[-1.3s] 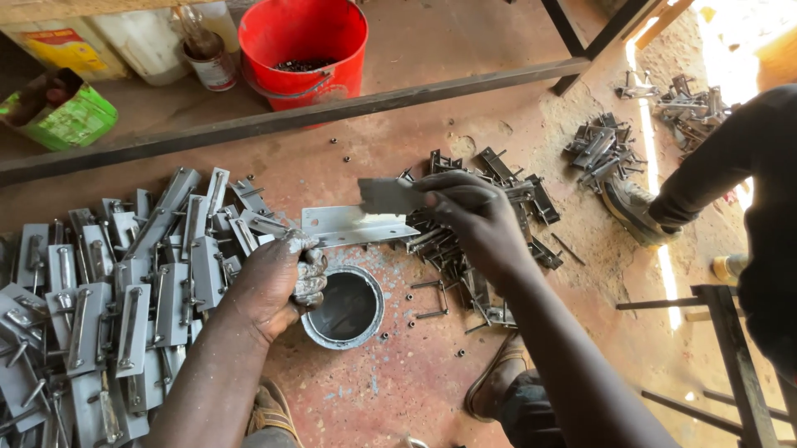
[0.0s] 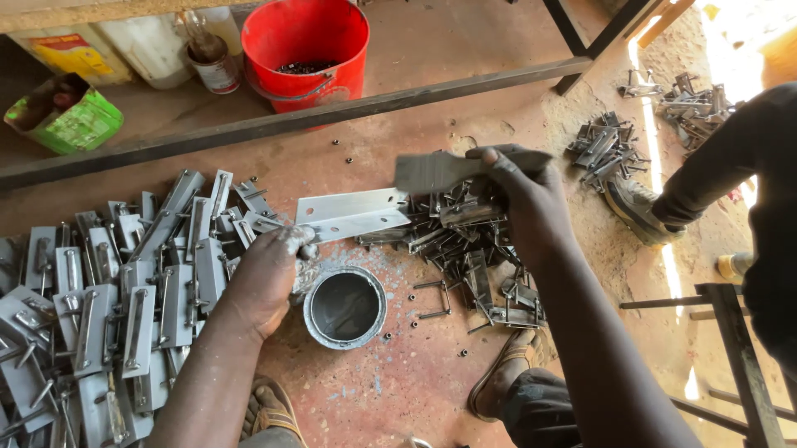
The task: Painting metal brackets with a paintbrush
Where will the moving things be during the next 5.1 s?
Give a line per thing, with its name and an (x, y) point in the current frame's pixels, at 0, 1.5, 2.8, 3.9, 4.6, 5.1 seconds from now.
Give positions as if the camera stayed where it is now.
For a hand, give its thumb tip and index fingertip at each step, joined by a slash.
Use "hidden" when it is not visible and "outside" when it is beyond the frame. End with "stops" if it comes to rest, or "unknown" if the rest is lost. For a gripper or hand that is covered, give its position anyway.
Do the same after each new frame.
paintbrush: (463, 169) (466, 189) (427, 188) (379, 252) (385, 244) (399, 226)
gray painted angle bracket: (351, 215) (347, 193) (368, 210) (345, 239) (378, 278) (360, 268)
left hand: (307, 228)/(310, 249) (299, 227)/(308, 240) (321, 234)/(332, 250) (350, 254)/(361, 272) (359, 271)/(369, 266) (315, 256)/(321, 255)
right hand: (482, 153)/(473, 161) (484, 166)/(477, 185) (435, 181)/(429, 177) (357, 257)/(369, 249) (380, 257)/(387, 256) (396, 206)/(397, 215)

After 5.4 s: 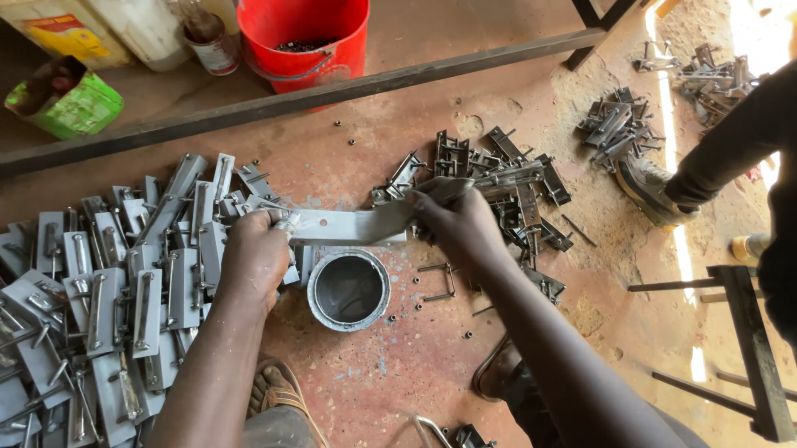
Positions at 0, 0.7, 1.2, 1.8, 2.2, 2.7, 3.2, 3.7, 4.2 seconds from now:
paintbrush: (417, 209) (414, 188) (503, 135) (462, 260) (452, 276) (469, 256) (476, 280) (473, 280) (433, 240)
gray painted angle bracket: (342, 227) (348, 216) (354, 181) (355, 189) (371, 219) (355, 215) (356, 224) (369, 231) (355, 231)
metal U-bolt: (450, 281) (450, 281) (450, 281) (450, 281) (444, 277) (444, 228) (439, 237) (428, 237) (384, 241)
left hand: (289, 228)/(295, 224) (315, 228)/(313, 225) (307, 215)/(301, 213) (307, 207)/(309, 206) (336, 236)/(338, 223) (318, 214)/(326, 208) (318, 209)/(322, 202) (330, 209)/(335, 205) (318, 210)/(325, 206)
right hand: (410, 200)/(411, 194) (416, 178)/(409, 169) (503, 131)/(499, 138) (444, 256)/(458, 256) (444, 285)/(451, 290) (437, 230)/(447, 239) (459, 210)/(459, 236) (438, 216)/(442, 239) (395, 238)/(403, 253)

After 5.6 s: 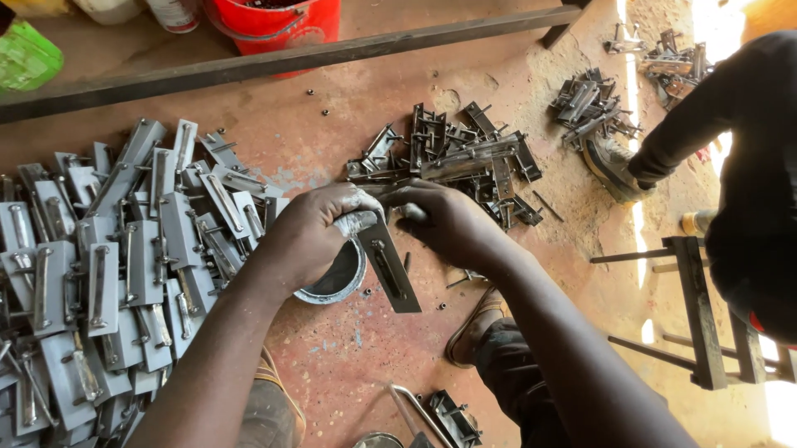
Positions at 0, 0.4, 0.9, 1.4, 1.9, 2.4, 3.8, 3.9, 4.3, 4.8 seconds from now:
paintbrush: (417, 218) (423, 231) (413, 269) (396, 254) (325, 251) (324, 252) (342, 239) (327, 246) (326, 249) (373, 201)
gray painted angle bracket: (387, 261) (372, 226) (376, 197) (322, 183) (205, 181) (210, 193) (288, 296) (290, 293) (281, 289) (279, 250)
metal U-bolt: (389, 268) (370, 245) (380, 222) hidden hidden hidden hidden hidden hidden hidden
left hand: (372, 213)/(383, 217) (348, 198)/(350, 186) (387, 201)/(388, 237) (324, 198)/(317, 225) (194, 208)/(194, 234) (200, 205)/(194, 233) (297, 275)/(229, 290) (298, 270)/(235, 287) (302, 262)/(225, 277) (282, 255)/(231, 261)
right hand: (396, 214)/(389, 208) (396, 235)/(392, 241) (391, 215)/(386, 221) (354, 212)/(345, 221) (315, 259)/(313, 253) (324, 260)/(321, 246) (347, 232)/(347, 234) (338, 243)/(336, 242) (343, 240)/(338, 237) (381, 197)/(381, 196)

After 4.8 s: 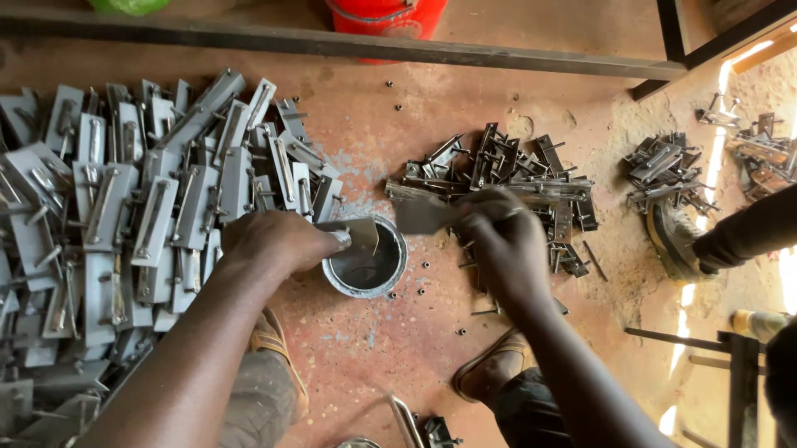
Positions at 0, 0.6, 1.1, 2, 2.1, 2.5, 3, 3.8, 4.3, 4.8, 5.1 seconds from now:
paintbrush: (451, 214) (481, 195) (444, 206) (467, 205) (489, 188) (584, 198) (495, 279) (549, 254) (509, 283) (493, 245) (473, 245)
gray painted angle bracket: (339, 236) (350, 149) (337, 126) (329, 124) (335, 134) (342, 272) (360, 232) (399, 190) (404, 202) (406, 205) (415, 211)
metal U-bolt: hidden (365, 143) (363, 127) (353, 118) (356, 121) (368, 170) (379, 219) (411, 176) (425, 193) (427, 193) hidden
metal U-bolt: hidden hidden hidden hidden hidden (522, 302) (483, 298) (535, 185) (468, 215) (450, 216) (432, 218)
left hand: (342, 243)/(288, 233) (372, 191)/(296, 135) (371, 182)/(300, 104) (369, 174)/(290, 114) (359, 182)/(295, 132) (360, 264)/(307, 265) (362, 254)/(322, 209) (383, 158)/(411, 228) (390, 162)/(418, 229) (393, 160)/(419, 234) (401, 166)/(431, 241)
right hand: (462, 213)/(459, 212) (515, 180)/(510, 197) (473, 196)/(477, 207) (496, 199)/(498, 200) (518, 183)/(524, 187) (628, 164)/(612, 180) (493, 280)/(497, 290) (530, 221)/(529, 203) (480, 248)/(466, 217) (459, 235)/(451, 223) (435, 240)/(438, 226)

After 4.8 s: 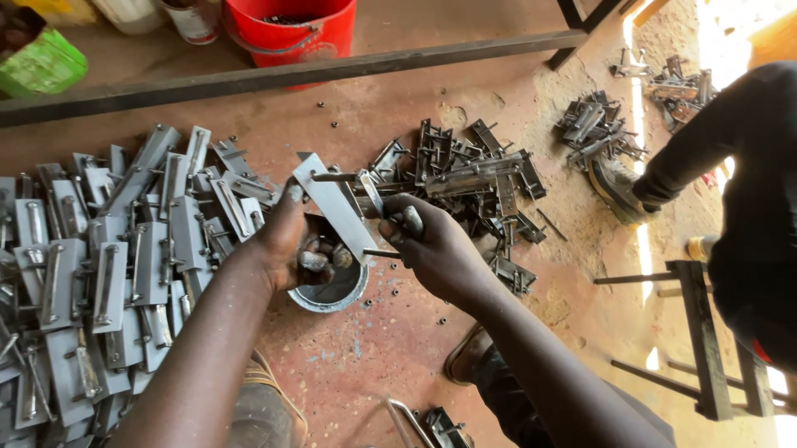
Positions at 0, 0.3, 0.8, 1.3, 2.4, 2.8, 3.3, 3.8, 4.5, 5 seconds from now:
paintbrush: (413, 224) (399, 229) (407, 218) (417, 258) (389, 212) hidden hidden hidden (462, 279) (448, 286)
gray painted angle bracket: (334, 208) (344, 211) (353, 222) (354, 232) outside outside outside hidden hidden hidden
metal U-bolt: (380, 209) (367, 215) (361, 227) (363, 233) hidden hidden hidden hidden hidden hidden
left hand: (311, 170)/(353, 231) (321, 174)/(365, 235) (339, 180)/(379, 250) (332, 193)/(361, 234) (205, 239)/(212, 225) outside outside (238, 300)/(223, 274) (380, 323)/(363, 294) (396, 312)/(374, 290)
right hand: (379, 222)/(373, 214) (362, 232)/(366, 220) (351, 231)/(369, 195) (340, 244)/(363, 213) (368, 237)/(369, 218) (391, 301)/(383, 305) (399, 305)/(393, 305) (385, 355)/(384, 347) (445, 258)/(472, 256) (433, 253)/(451, 257)

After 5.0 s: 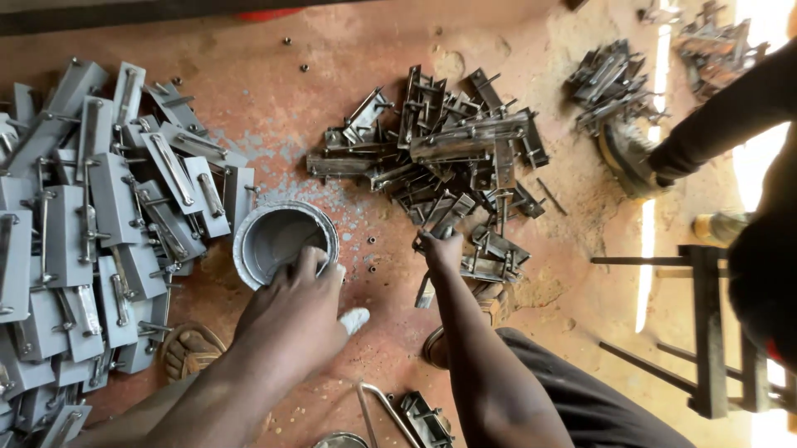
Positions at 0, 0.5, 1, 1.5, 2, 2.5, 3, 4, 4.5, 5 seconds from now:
paintbrush: (432, 268) (450, 298) (424, 266) (417, 271) (398, 274) (408, 279) (411, 289) (444, 235) (402, 197) (273, 256)
unpainted angle bracket: (446, 221) (365, 223) (348, 205) (340, 222) (299, 197) (346, 214) (288, 194) (381, 182) (283, 148) (155, 103)
dark metal U-bolt: hidden (392, 193) (381, 190) (371, 212) (385, 207) (388, 224) (383, 227) (403, 245) stops
dark metal U-bolt: hidden hidden hidden hidden hidden (365, 211) (373, 223) (334, 280) stops
left hand: (362, 316)/(337, 286) (345, 201)/(372, 212) (334, 167)/(333, 171) (336, 171)/(337, 183) (277, 158)/(296, 180) (342, 203)/(345, 206) (273, 185)/(284, 181) (355, 196)/(357, 197) (254, 167)/(256, 172) (147, 143)/(166, 136)
right hand: (417, 230)/(438, 235) (367, 266)/(377, 235) (351, 219)/(371, 186) (354, 231)/(371, 215) (378, 181)/(371, 188) (341, 213)/(368, 220) (351, 243)/(362, 240) (439, 128)/(442, 154) (409, 146)/(403, 172) (275, 250)/(272, 239)

